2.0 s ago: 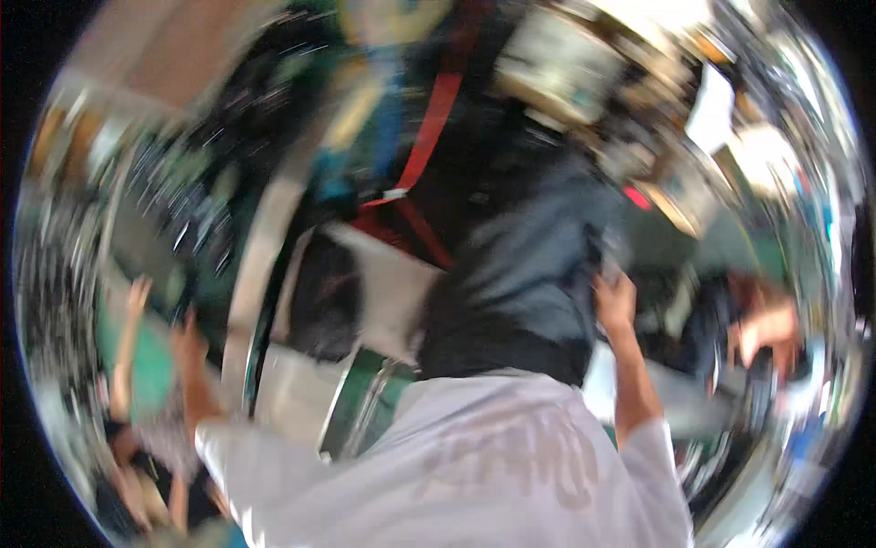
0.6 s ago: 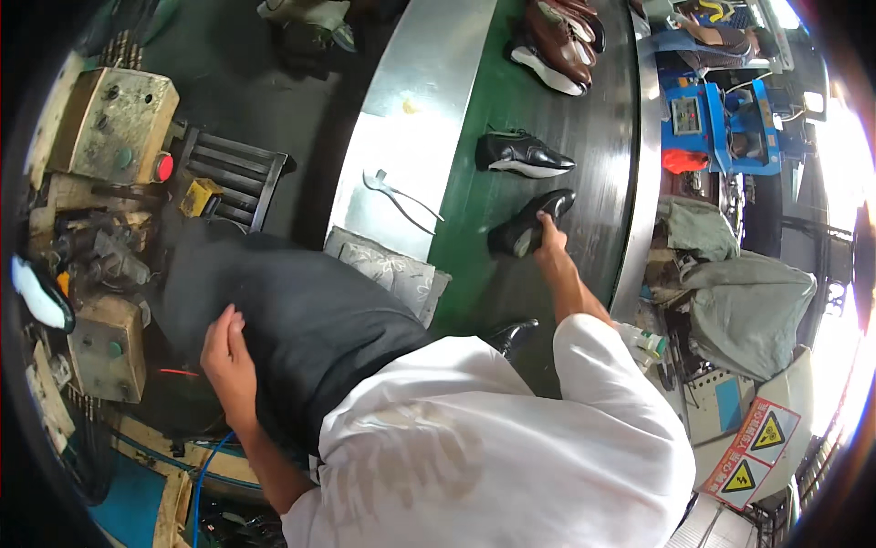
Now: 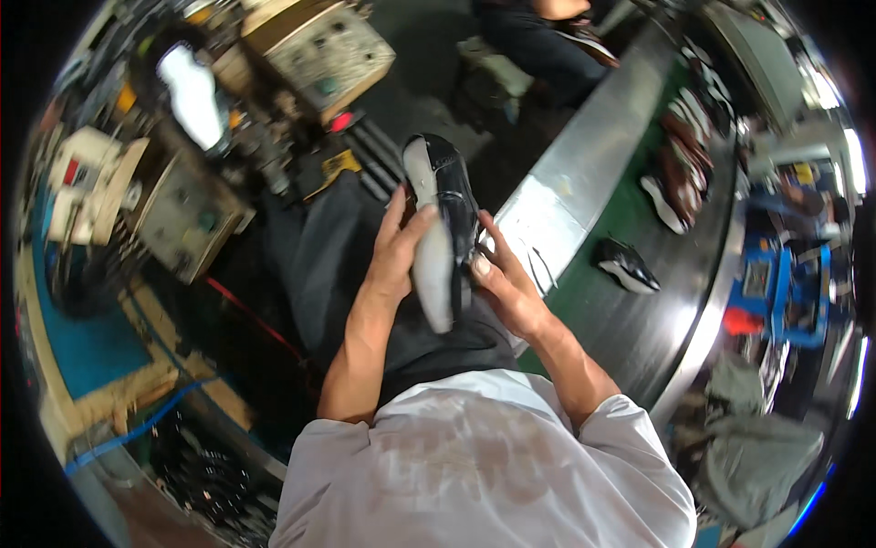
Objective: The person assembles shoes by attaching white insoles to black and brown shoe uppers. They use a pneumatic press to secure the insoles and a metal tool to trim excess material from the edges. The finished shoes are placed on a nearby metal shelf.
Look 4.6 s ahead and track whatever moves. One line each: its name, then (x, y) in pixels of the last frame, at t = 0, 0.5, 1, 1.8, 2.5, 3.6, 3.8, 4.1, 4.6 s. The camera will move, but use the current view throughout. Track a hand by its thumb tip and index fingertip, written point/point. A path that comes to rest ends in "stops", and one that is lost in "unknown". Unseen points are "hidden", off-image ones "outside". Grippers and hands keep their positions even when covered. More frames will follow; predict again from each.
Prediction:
black shoe with white insole: (192, 96) (192, 96) (192, 96) (192, 96) (192, 96) (229, 346) (247, 337) (244, 315) (234, 252)
black shoe with white insole: (441, 230) (373, 281) (372, 285) (363, 296) (345, 164) (186, 88) (186, 88) (178, 82) hidden
left hand: (433, 205)/(427, 177) (317, 234)/(314, 217) (312, 236)/(310, 220) (299, 252)/(298, 239) (164, 138)/(191, 133) (211, 353)/(215, 330) (228, 360)/(228, 332) (250, 352)/(246, 301) (246, 297)/(232, 254)
right hand: (464, 273)/(484, 217) (362, 272)/(374, 220) (355, 239)/(356, 213) (351, 302)/(331, 241) (381, 244)/(355, 203) (200, 151)/(177, 113) (209, 155)/(181, 128) (194, 148)/(171, 106) (159, 121)/(152, 77)

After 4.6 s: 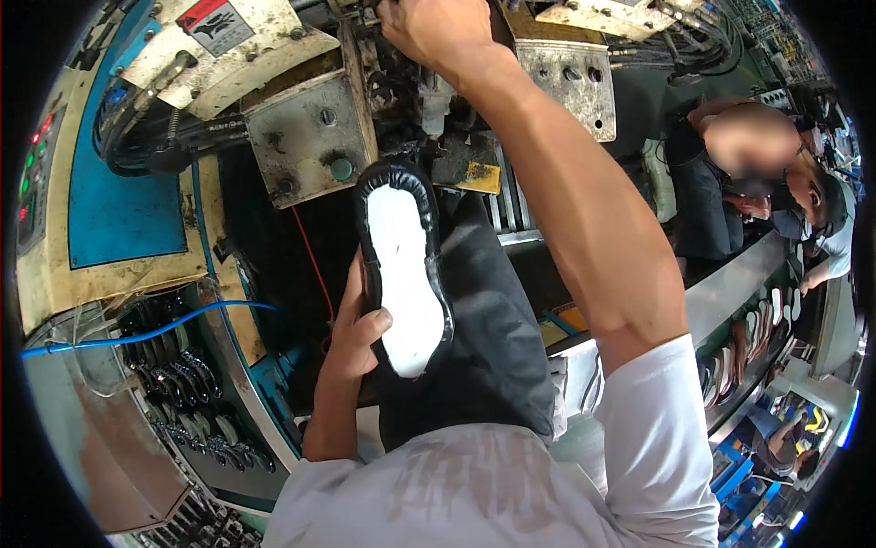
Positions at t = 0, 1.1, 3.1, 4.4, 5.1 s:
black shoe with white insole: (404, 271) (370, 384) hidden hidden hidden
black shoe with white insole: (635, 439) (635, 439) (635, 439) (561, 367) (515, 422)
left hand: (389, 324)/(376, 240) (397, 380)/(317, 315) (292, 352)/(289, 335) (578, 308)/(577, 271) (476, 326)/(489, 289)
right hand: (381, 19)/outside (395, 417)/(368, 361) (462, 364)/(459, 353) (542, 366)/(554, 333) (498, 350)/(541, 288)

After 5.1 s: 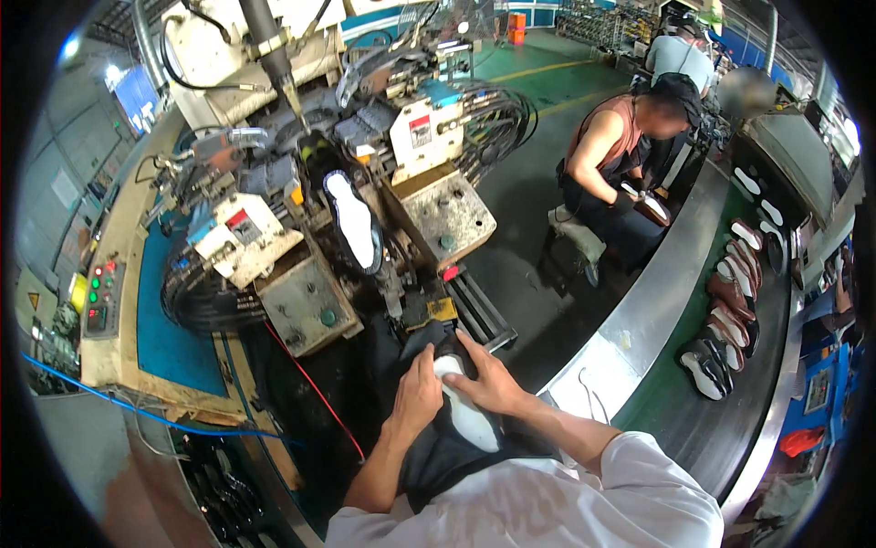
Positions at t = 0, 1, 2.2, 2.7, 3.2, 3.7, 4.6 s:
black shoe with white insole: (353, 219) (353, 219) (353, 219) (353, 219) (303, 277) (318, 372) (345, 300)
black shoe with white insole: (465, 404) (471, 391) (463, 369) (473, 314) (328, 191) (321, 209) hidden
left hand: (435, 373)/(430, 344) (434, 355)/(433, 341) (431, 348)/(431, 341) (348, 266)/(348, 266) (299, 322)/(308, 306) (324, 405)/(326, 380) (377, 361)/(330, 330)
right hand: (450, 378)/(463, 331) (447, 370)/(450, 336) (500, 429)/(468, 408) (497, 381)/(475, 348) (376, 246)/(348, 213) (360, 251)/(338, 222) (322, 194)/(312, 168)

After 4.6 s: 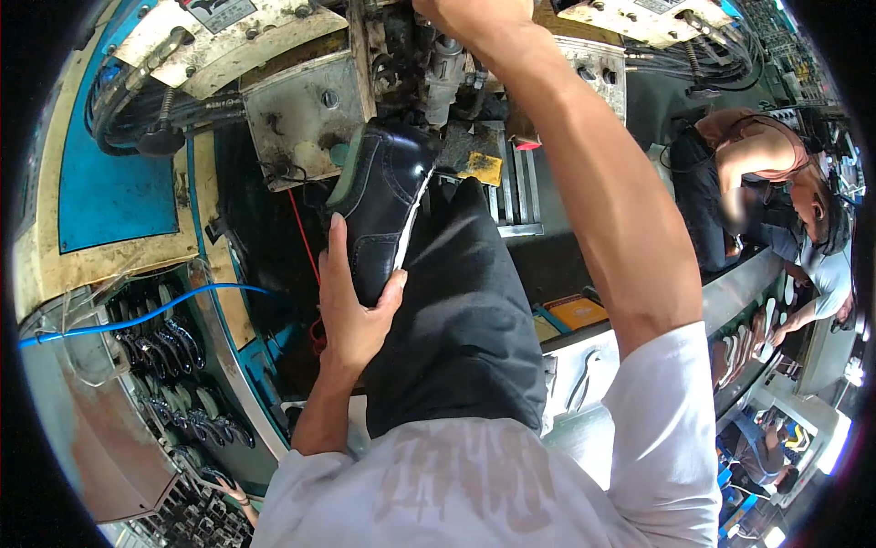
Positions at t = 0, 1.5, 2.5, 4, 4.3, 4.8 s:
black shoe with white insole: (385, 205) (246, 464) (260, 522) hidden hidden hidden
black shoe with white insole: hidden (362, 480) (258, 471) (483, 360) stops
left hand: (393, 276)/(333, 216) (283, 477)/(263, 461) (285, 473)/(260, 473) (471, 310)/(472, 285) (472, 308)/(479, 282) (481, 310)/(484, 291)
right hand: outside (517, 195)/(511, 187) (371, 435)/(322, 419) (501, 324)/(506, 296) (484, 330)/(498, 286) (520, 320)/(498, 294)

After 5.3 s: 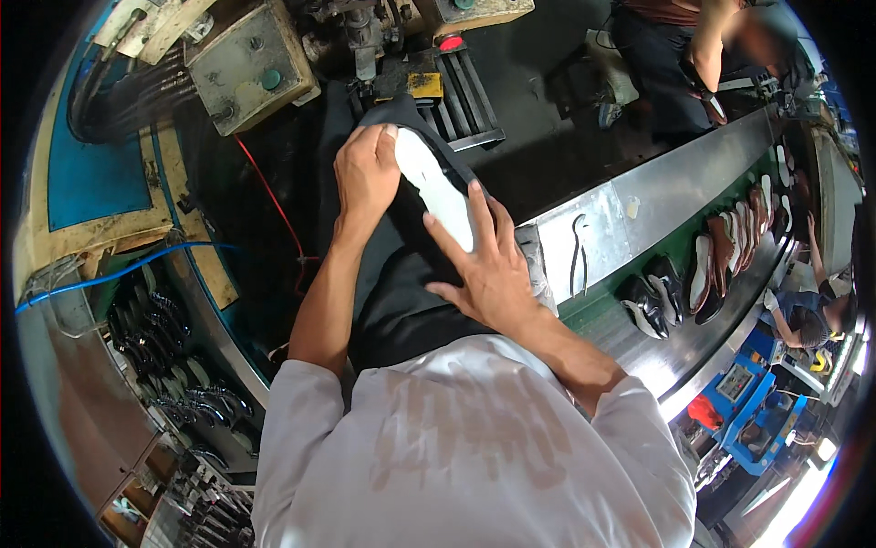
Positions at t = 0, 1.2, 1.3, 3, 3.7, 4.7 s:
black shoe with white insole: hidden outside outside (279, 170) (259, 423) hidden
black shoe with white insole: (435, 192) outside outside hidden hidden outside
left hand: (393, 129)/(391, 131) outside outside (242, 169)/(270, 162) (298, 427)/(272, 420) (231, 312)/(230, 299)
right hand: (439, 271)/(434, 210) outside outside outside (453, 66)/(446, 66) (679, 268)/(677, 256)

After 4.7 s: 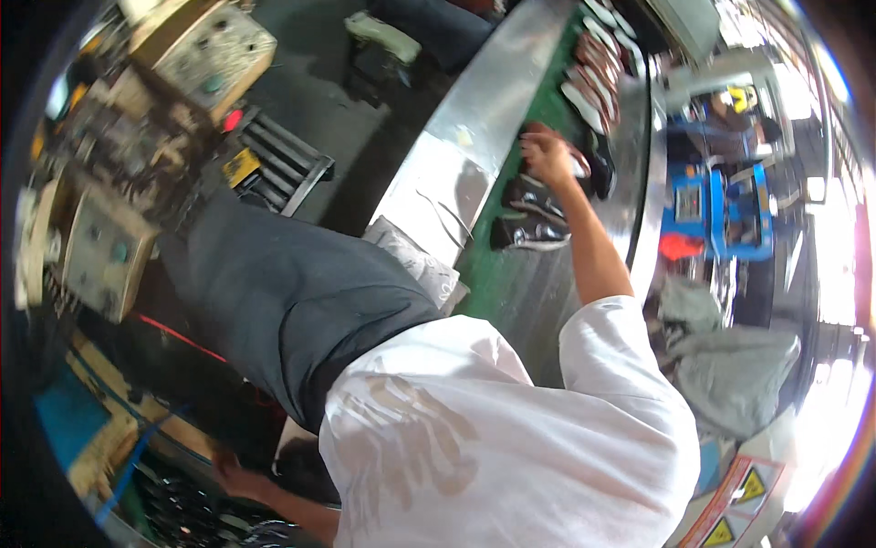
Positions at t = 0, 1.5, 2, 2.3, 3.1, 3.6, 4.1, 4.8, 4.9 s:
black shoe with white insole: hidden hidden hidden hidden hidden (92, 223) (139, 311) (148, 254) (149, 253)
black shoe with white insole: (530, 234) (307, 232) (268, 271) (273, 238) (277, 148) (86, 99) (74, 123) hidden hidden
brown shoe with white insole: (556, 149) (529, 181) stops
left hand: (223, 462)/(214, 452) (236, 167)/(236, 159) (197, 240)/(198, 235) (205, 217)/(205, 206) (88, 188)/(95, 188) (42, 267)/(56, 215) (112, 340)/(112, 316) (113, 267)/(123, 256) (110, 265)/(129, 248)
right hand: (531, 145)/(524, 138) (298, 247)/(319, 211) (304, 321)/(256, 269) (329, 284)/(278, 281) (300, 210)/(257, 178) (112, 140)/(76, 124) (103, 163)/(73, 151) unknown

